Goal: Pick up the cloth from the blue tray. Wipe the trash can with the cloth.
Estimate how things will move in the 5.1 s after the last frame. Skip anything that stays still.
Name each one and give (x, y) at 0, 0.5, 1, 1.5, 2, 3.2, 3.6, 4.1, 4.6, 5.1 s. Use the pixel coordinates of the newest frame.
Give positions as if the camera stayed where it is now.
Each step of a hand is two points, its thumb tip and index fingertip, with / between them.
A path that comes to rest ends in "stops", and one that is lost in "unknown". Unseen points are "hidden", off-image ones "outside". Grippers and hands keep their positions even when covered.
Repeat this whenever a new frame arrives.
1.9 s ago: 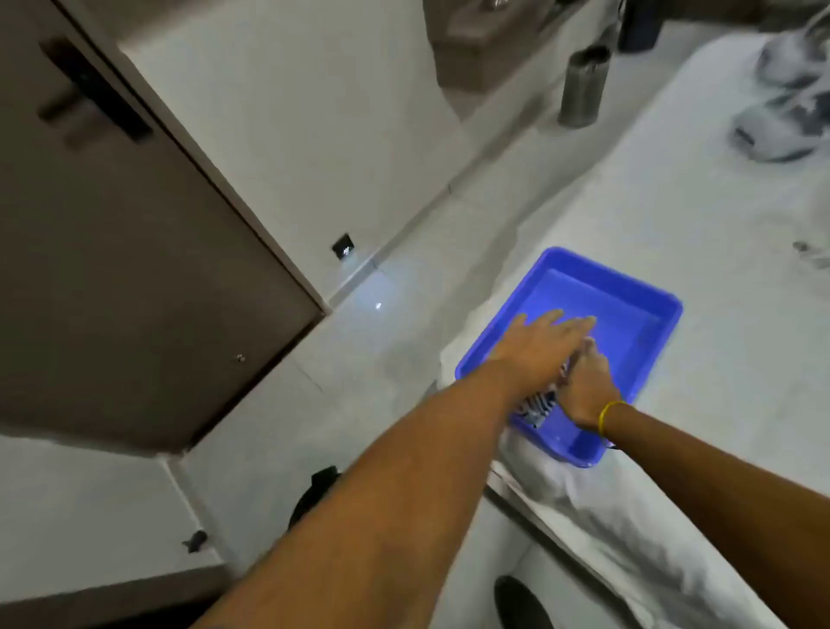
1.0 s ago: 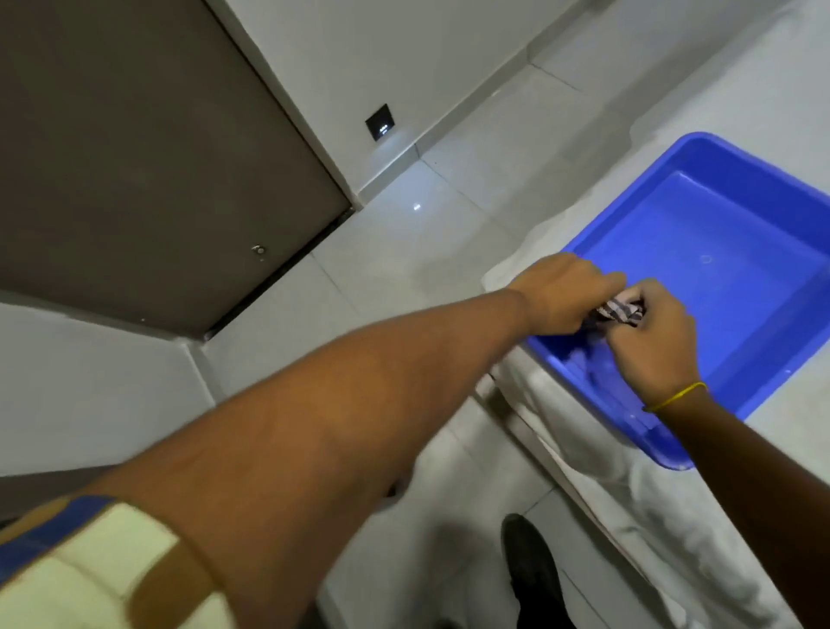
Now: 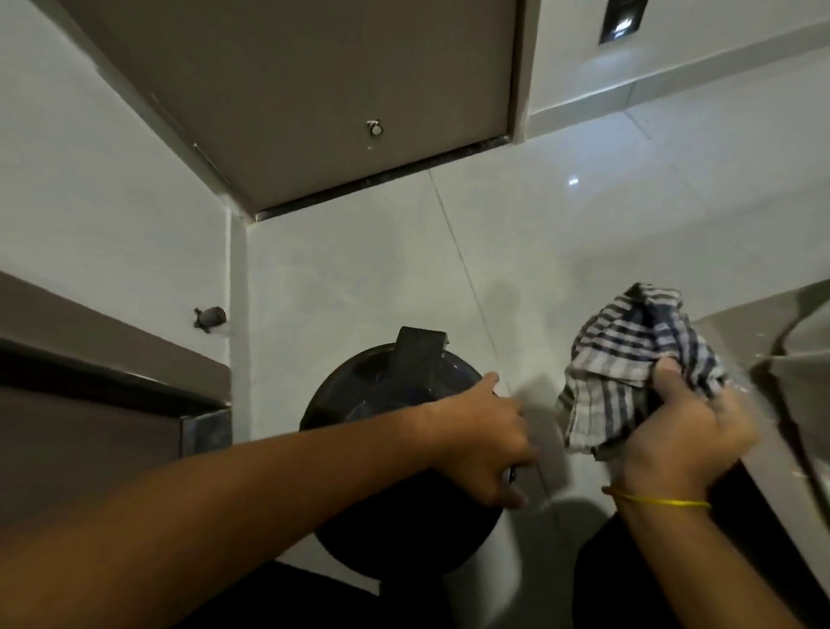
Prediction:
black and white checkered cloth: (633, 366) (508, 398) (487, 384) (486, 380) (495, 403) (485, 379) (438, 420) (421, 399) (423, 375) (423, 375)
gray pedal trash can with black lid: (399, 460) (380, 465) (391, 454) (384, 446) (390, 435) (400, 440) (365, 420) (357, 401) (361, 400) (347, 391)
left hand: (513, 502)/(516, 462) (449, 392)/(433, 387) (405, 348)/(395, 356) (396, 331)/(393, 345) (392, 315)/(394, 328) (437, 393)/(434, 368) (364, 342)/(363, 332) (348, 311)/(351, 309) (357, 310)/(360, 310) (320, 296)/(332, 306)
right hand: (658, 359)/(668, 343) (513, 400)/(511, 408) (493, 411)/(484, 378) (493, 400)/(482, 378) (495, 422)/(489, 399) (486, 401)/(476, 391) (441, 461)/(427, 431) (425, 447)/(411, 405) (418, 426)/(404, 379) (421, 414)/(411, 378)

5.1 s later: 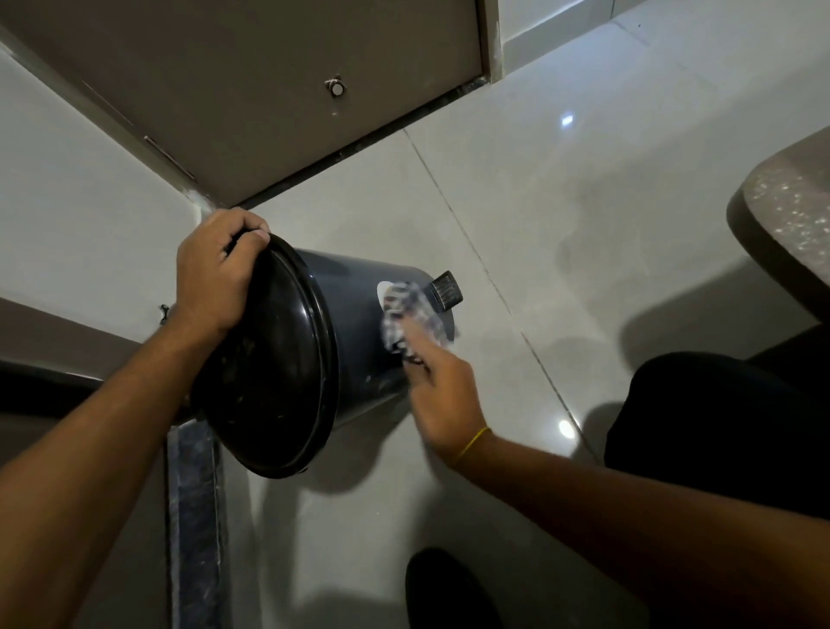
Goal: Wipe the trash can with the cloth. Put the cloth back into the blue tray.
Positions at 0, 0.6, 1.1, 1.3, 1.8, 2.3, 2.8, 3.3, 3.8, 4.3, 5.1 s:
black and white checkered cloth: (410, 319) (416, 302) (369, 275) (368, 264) (400, 302) (411, 283) (409, 350) (354, 361) (385, 338) (391, 354) (420, 242)
gray pedal trash can with black lid: (314, 348) (315, 335) (318, 361) (325, 351) (314, 337) (307, 325) (298, 325) (264, 331) (280, 325) (268, 327) (275, 334)
left hand: (260, 230)/(275, 239) (248, 211)/(256, 241) (243, 223)/(252, 252) (273, 216)/(283, 216) (276, 228)/(280, 215) (260, 217)/(269, 219) (231, 210)/(234, 213) (155, 229)/(186, 250) (162, 281)/(209, 295) (152, 252)/(190, 273) (224, 246)/(214, 230)
right hand: (414, 367)/(396, 325) (413, 338)/(400, 313) (371, 314)/(355, 262) (368, 296)/(357, 251) (395, 335)/(388, 305) (404, 309)/(400, 280) (417, 357)/(399, 336) (362, 396)/(349, 370) (397, 342)/(390, 350) (383, 303)/(392, 328) (423, 221)/(413, 227)

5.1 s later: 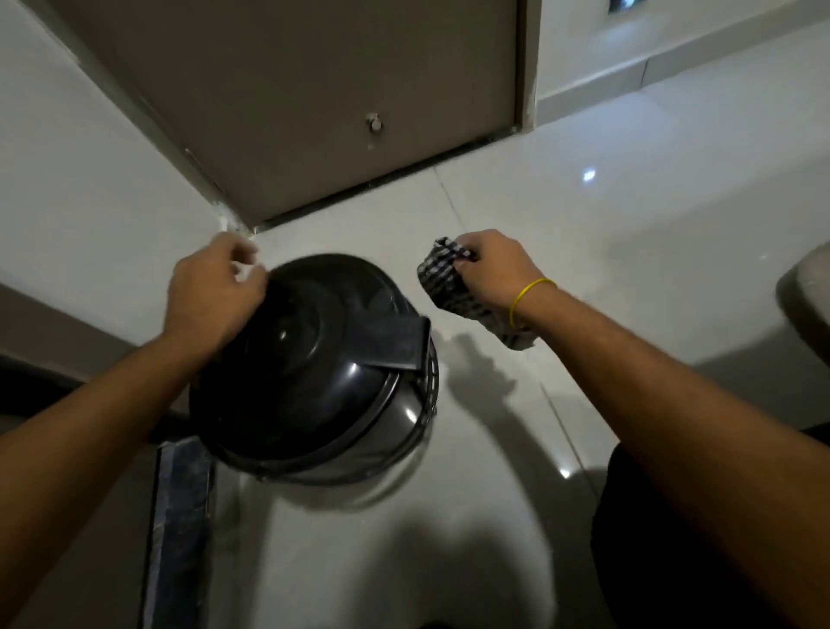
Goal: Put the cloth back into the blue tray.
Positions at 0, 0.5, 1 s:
black and white checkered cloth: (456, 285) outside hidden
gray pedal trash can with black lid: (314, 368) (238, 172) (238, 172)
left hand: (262, 269)/(254, 253) outside unknown
right hand: (462, 265)/(451, 270) outside unknown

